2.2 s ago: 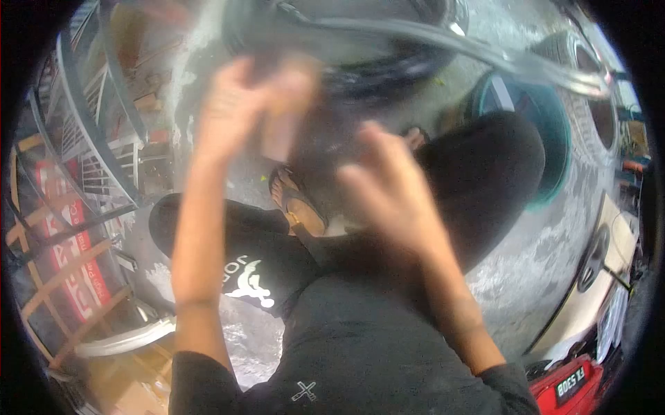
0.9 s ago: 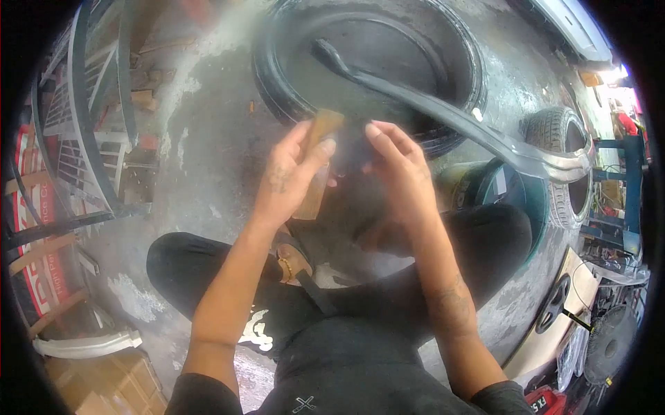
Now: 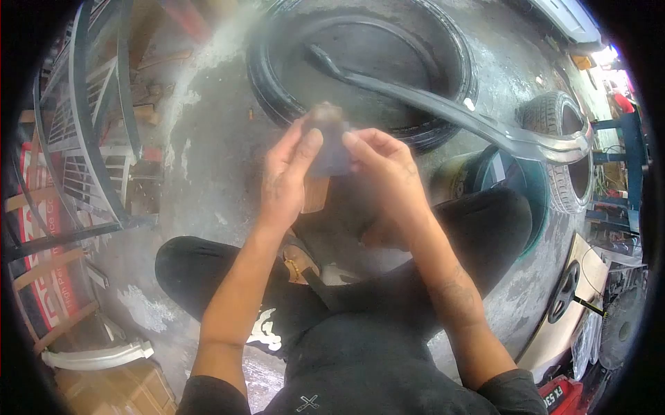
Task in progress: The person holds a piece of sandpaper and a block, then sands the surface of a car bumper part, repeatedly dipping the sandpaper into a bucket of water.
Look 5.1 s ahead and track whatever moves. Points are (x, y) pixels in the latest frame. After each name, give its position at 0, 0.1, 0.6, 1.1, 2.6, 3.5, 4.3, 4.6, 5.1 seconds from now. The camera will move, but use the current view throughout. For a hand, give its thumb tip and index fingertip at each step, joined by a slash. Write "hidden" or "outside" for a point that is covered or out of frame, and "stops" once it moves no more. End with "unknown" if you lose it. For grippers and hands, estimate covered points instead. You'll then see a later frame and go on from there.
wooden sanding block: (319, 171) (325, 176) (331, 181) (329, 171) (321, 117) (289, 160) (332, 161) (467, 122) (455, 81)
dark sandpaper piece: (330, 148) (332, 146) (336, 142) (323, 141) (376, 87) hidden hidden hidden hidden
long gray car bumper part: (465, 117) (465, 117) (465, 117) (465, 117) (465, 117) (484, 165) (495, 194) (503, 193) (494, 170)
left hand: (314, 128)/(328, 114) (310, 130)/(331, 122) (310, 133)/(338, 135) (308, 137)/(327, 124) (304, 140)/(304, 112) (290, 132)/(292, 109) (339, 165)/(334, 154) (471, 125)/(465, 111) (460, 93)/(454, 70)
right hand: (348, 137)/(343, 142) (350, 135)/(346, 140) (361, 135)/(354, 135) (352, 137)/(359, 119) (398, 92)/(392, 68) (514, 208)/(514, 164) (547, 230)/(531, 216) (560, 207)/(554, 201) (556, 190)/(550, 176)

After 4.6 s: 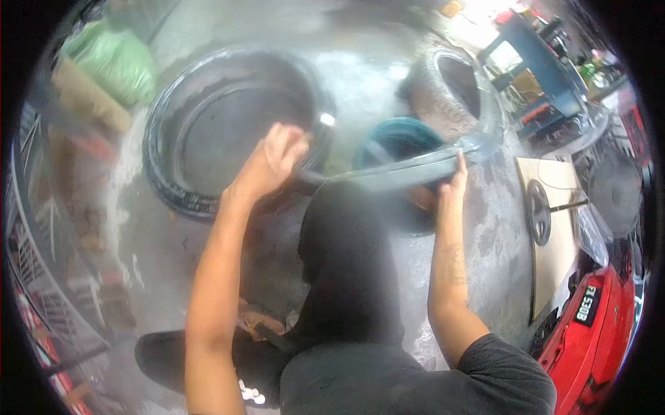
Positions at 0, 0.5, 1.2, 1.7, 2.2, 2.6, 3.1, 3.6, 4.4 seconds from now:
wooden sanding block: (301, 143) (253, 126) (175, 181) (166, 214) (156, 214) (127, 249) (226, 256) (224, 260) (207, 251)
long gray car bumper part: (416, 171) (393, 158) (331, 142) (314, 161) (310, 166) (308, 165) (295, 172) (279, 175) (264, 173)
small white soap-like piece: (327, 119) (327, 119) (327, 119) (327, 119) (327, 119) (327, 119) (327, 119) (323, 118) (331, 99)
left hand: (302, 144)/(298, 135) (259, 133)/(251, 117) (182, 180)/(170, 168) (173, 212)/(160, 203) (162, 209)/(149, 200) (127, 242)/(115, 234) (185, 240)/(192, 221) (175, 239)/(185, 220) (148, 225)/(161, 207)
right hand: (461, 150)/(456, 149) (437, 140)/(430, 131) (366, 113)/(360, 109) (336, 130)/(332, 127) (335, 136)/(327, 137) (331, 147)/(328, 140) (336, 140)/(325, 143) (318, 116)/(326, 114) (325, 87)/(325, 90)

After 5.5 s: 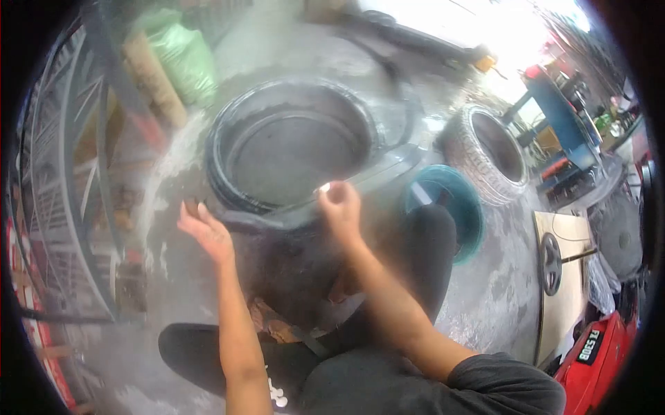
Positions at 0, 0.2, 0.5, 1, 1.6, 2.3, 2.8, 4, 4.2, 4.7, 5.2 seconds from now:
wooden sanding block: (193, 211) (214, 189) (226, 194) hidden hidden hidden hidden hidden hidden hidden (221, 231)
long gray car bumper part: (364, 182) (373, 168) (368, 172) (353, 179) (353, 179) (353, 179) (353, 179) (353, 179) (353, 179) (353, 179) (357, 174)
small white soap-like piece: (324, 188) (332, 172) (318, 173) (279, 184) (235, 198) (237, 199) (375, 135) (379, 139) stops
left hand: (202, 205)/(183, 201) (223, 187)/(205, 183) (233, 193)/(217, 190) (269, 247)/(248, 211) (275, 242)/(261, 206) (275, 238)/(259, 203) (280, 235)/(262, 197) (280, 237)/(259, 199) (282, 235)/(258, 200) (284, 222)/(256, 197) (227, 227)/(218, 229)
right hand: (318, 191)/(328, 188) (328, 176)/(339, 170) (313, 178)/(322, 170) (279, 186)/(282, 180) (236, 204)/(233, 192) (244, 202)/(235, 196) (372, 135)/(378, 128) (437, 192)/(435, 203) (441, 187)/(437, 197) (263, 173)/(273, 172) (244, 199)/(262, 199)

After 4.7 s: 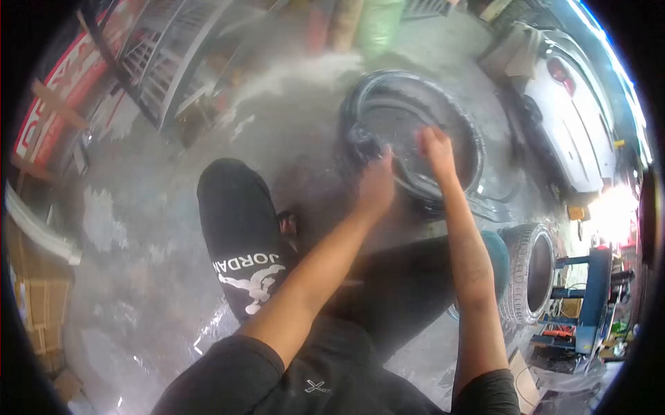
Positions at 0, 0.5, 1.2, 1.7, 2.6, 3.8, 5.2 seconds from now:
wooden sanding block: hidden (335, 141) (347, 136) (344, 137) (348, 128) (344, 134) (346, 136)
dark sandpaper piece: hidden hidden (346, 126) (330, 125) hidden (331, 124) (331, 123)
long gray car bumper part: (436, 193) (449, 196) (451, 197) stops
left hand: (386, 176)/(385, 142) (345, 142)/(332, 137) (358, 138)/(349, 130) (353, 132)/(341, 127) (356, 124)/(348, 117) (354, 134)/(344, 130) (351, 135)/(343, 128)
right hand: (413, 131)/(414, 137) (375, 135)/(382, 149) (376, 131)/(389, 156) (371, 134)/(387, 155) (373, 134)/(390, 158) (369, 143)/(389, 158) (370, 142)/(391, 159)

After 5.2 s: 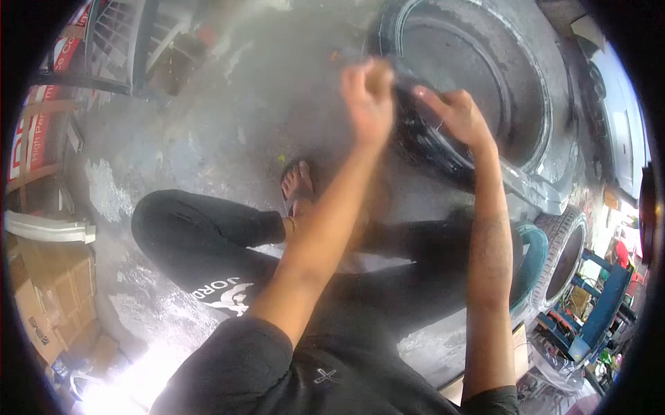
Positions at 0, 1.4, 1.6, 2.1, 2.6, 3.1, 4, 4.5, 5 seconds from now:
wooden sanding block: (380, 80) (381, 50) (338, 98) (365, 62) (377, 90) (352, 86) (383, 88) stops
left hand: (389, 78)/(376, 67) (397, 46)/(382, 33) (358, 95)/(346, 86) (376, 55)/(355, 52) (383, 78)/(366, 68) (360, 73)/(343, 70) (394, 83)/(382, 72) (397, 84)/(382, 74) (399, 88)/(385, 75)
right hand: (419, 94)/(447, 121) (416, 92)/(442, 122) (418, 92)/(444, 120) (419, 93)/(441, 116) (419, 91)/(440, 111) (418, 89)/(444, 118) (420, 95)/(437, 108) (419, 89)/(446, 112) (418, 91)/(445, 113)

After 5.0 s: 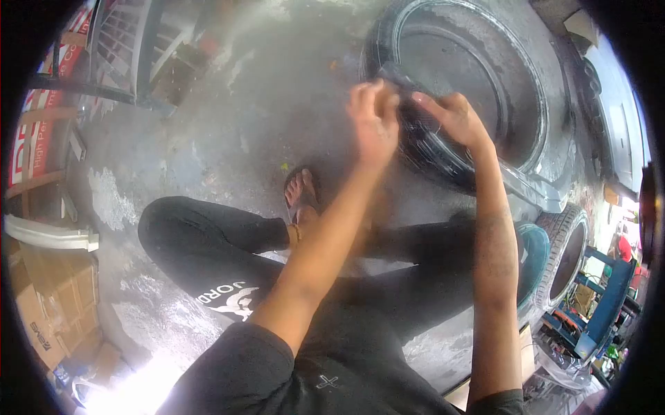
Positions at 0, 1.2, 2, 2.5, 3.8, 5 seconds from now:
wooden sanding block: (384, 98) (358, 92) (370, 85) (316, 82) (446, 159) (340, 154)
dark sandpaper piece: hidden (345, 72) (350, 63) hidden hidden (363, 108)
long gray car bumper part: (511, 178) (518, 181) (510, 181) (498, 169) (495, 159) (495, 159)
left hand: (396, 95)/(382, 83) (369, 92)/(351, 73) (385, 80)/(373, 67) (334, 87)/(327, 65) (447, 181)/(449, 153) (353, 107)/(362, 108)
right hand: (415, 97)/(442, 117) (417, 96)/(435, 117) (414, 95)/(440, 117) (429, 99)/(443, 114) (492, 255)/(489, 258) (373, 113)/(373, 117)

